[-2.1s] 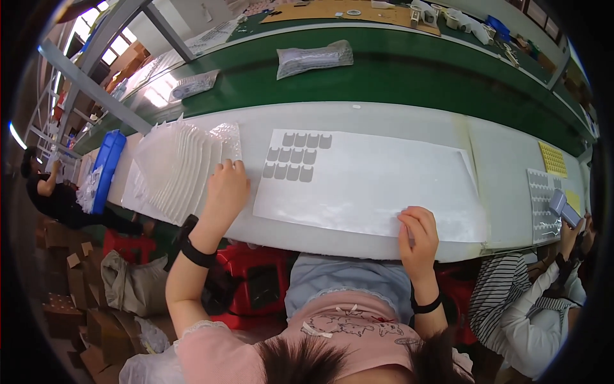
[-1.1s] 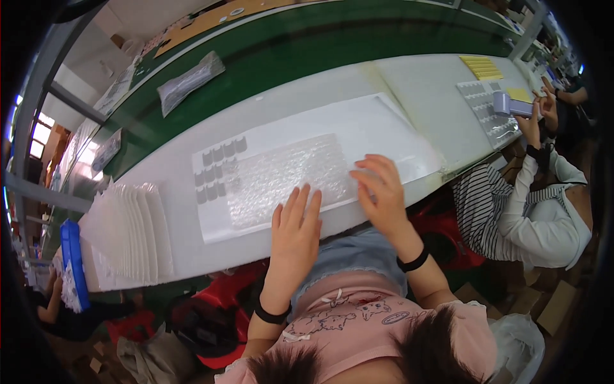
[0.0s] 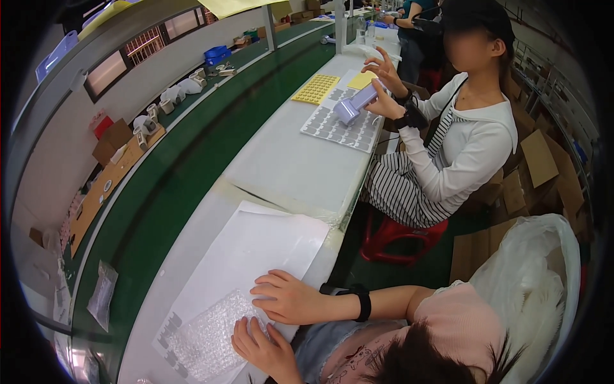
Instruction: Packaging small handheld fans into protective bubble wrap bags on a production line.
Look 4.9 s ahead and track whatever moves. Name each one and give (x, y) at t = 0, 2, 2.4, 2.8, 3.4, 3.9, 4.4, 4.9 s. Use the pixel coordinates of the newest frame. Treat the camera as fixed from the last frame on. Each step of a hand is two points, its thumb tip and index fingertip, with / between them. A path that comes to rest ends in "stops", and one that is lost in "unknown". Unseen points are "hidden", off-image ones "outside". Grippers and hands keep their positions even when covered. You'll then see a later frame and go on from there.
clear bubble wrap bag: (216, 333) (214, 334) (217, 329) (212, 339) (209, 342) (208, 354) stops
lavender handheld fan: (356, 102) (356, 102) (356, 102) (290, 160) (266, 245) (244, 279) (244, 279) (257, 299)
left hand: (266, 329)/(253, 321) (266, 328)/(256, 322) (267, 329)/(255, 322) (262, 344)/(251, 331) (248, 341)/(240, 337) (240, 356)/(237, 353) (240, 349)/(236, 349) (228, 344)/(226, 346)
right hand: (267, 311)/(260, 304) (279, 296)/(280, 289) (285, 295)/(295, 285) (315, 169)/(306, 144) (303, 240)/(288, 216) (270, 348)/(253, 350) (278, 329)/(256, 328) (291, 309)/(267, 283)

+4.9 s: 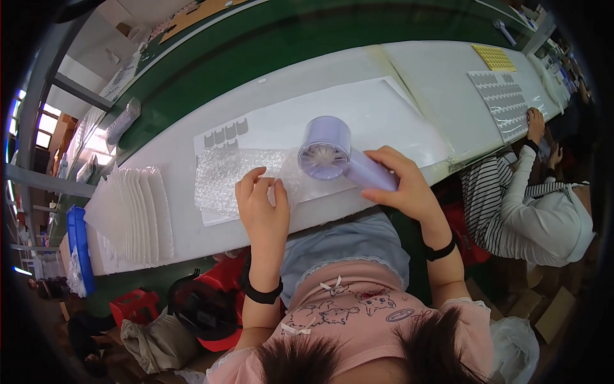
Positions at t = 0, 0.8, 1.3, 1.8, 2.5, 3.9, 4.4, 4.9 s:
clear bubble wrap bag: (248, 180) (239, 189) (279, 176) (398, 146) (264, 179) (325, 253) (207, 47) (211, 41)
lavender handheld fan: (345, 161) (313, 182) (280, 209) (310, 181) (341, 156) (312, 243) (208, 51) (211, 43)
left hand: (277, 182)/(272, 182) (305, 197)/(282, 164) (304, 207)/(273, 173) (305, 195)/(278, 159) (333, 189)/(304, 141) (351, 231)/(311, 169) (232, 71)/(244, 49) (251, 72)/(253, 51)
right hand: (365, 194)/(365, 155) (337, 203)/(328, 164) (316, 202)/(323, 193) (320, 193)/(328, 195) (344, 165)/(340, 128) (373, 212)/(333, 164) (367, 166)/(362, 154) (378, 161)/(374, 158)

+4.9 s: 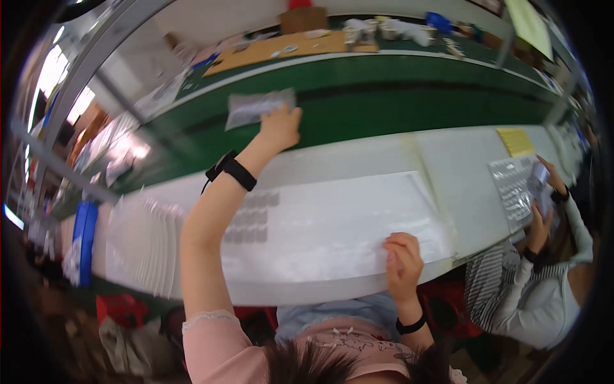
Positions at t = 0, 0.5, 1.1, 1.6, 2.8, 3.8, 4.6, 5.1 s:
clear bubble wrap bag: (260, 108) (217, 153) stops
lavender handheld fan: (260, 108) (217, 153) stops
clear bubble wrap bag: hidden (172, 228) (185, 220) (306, 241) (309, 235) (346, 246) (304, 239) (291, 238)
lavender handheld fan: (540, 188) (540, 188) (540, 188) (540, 188) (540, 188) (540, 188) (445, 166) (449, 168)
left hand: (290, 137)/(295, 115) (190, 244)/(184, 242) (203, 233)/(199, 232) (299, 278)/(303, 271) (327, 269)/(326, 262) (292, 279)/(277, 244) (328, 274)/(327, 251) (308, 268)/(310, 256)
right hand: (391, 251)/(389, 247) (394, 246)/(389, 242) (399, 243)/(393, 240) (395, 248)/(391, 229) (349, 279)/(342, 270) (391, 283)/(367, 266) (447, 190)/(450, 170) (446, 170)/(442, 169)

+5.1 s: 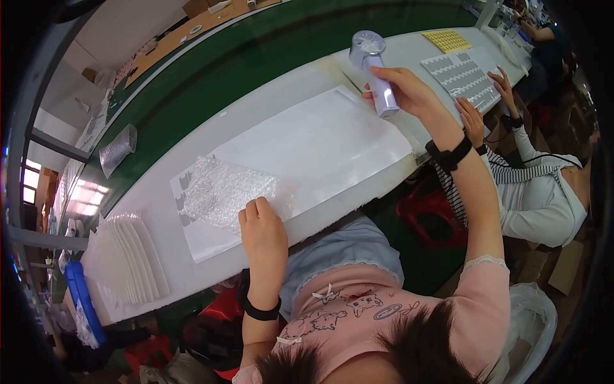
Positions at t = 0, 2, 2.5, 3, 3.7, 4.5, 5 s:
clear bubble wrap bag: (237, 194) (235, 206) (256, 216) (294, 287) (305, 261) (281, 254) (276, 247)
lavender handheld fan: (374, 72) (242, 210) (313, 182) (343, 261) (369, 220) (245, 275) (289, 236)
left hand: (269, 219)/(265, 206) (290, 206)/(250, 175) (293, 251)/(283, 222) (296, 283)/(290, 273) (301, 283)/(287, 269) (303, 274)/(255, 239) (269, 276)/(248, 224)
right hand: (371, 74)/(370, 78) (295, 192)/(287, 177) (305, 202)/(309, 134) (312, 261)/(287, 180) (287, 221)/(290, 158) (304, 277)/(282, 245) (297, 261)/(287, 230)

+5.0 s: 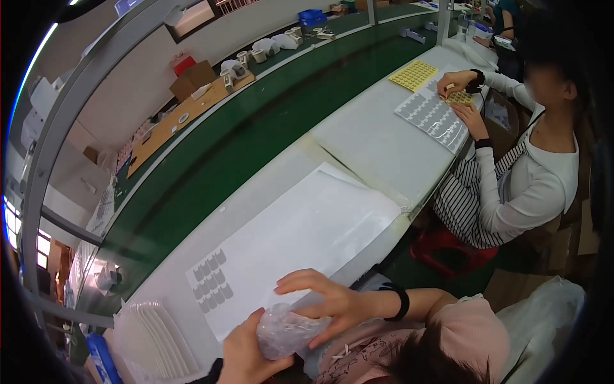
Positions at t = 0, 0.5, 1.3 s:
clear bubble wrap bag: (288, 329) (241, 168) (206, 165)
lavender handheld fan: (286, 331) (241, 168) (206, 165)
left hand: (287, 352)/(260, 313) (241, 183)/(233, 149) (208, 161)/(207, 154)
right hand: (309, 338)/(293, 316) (332, 270)/(330, 267) (336, 267)/(334, 266)

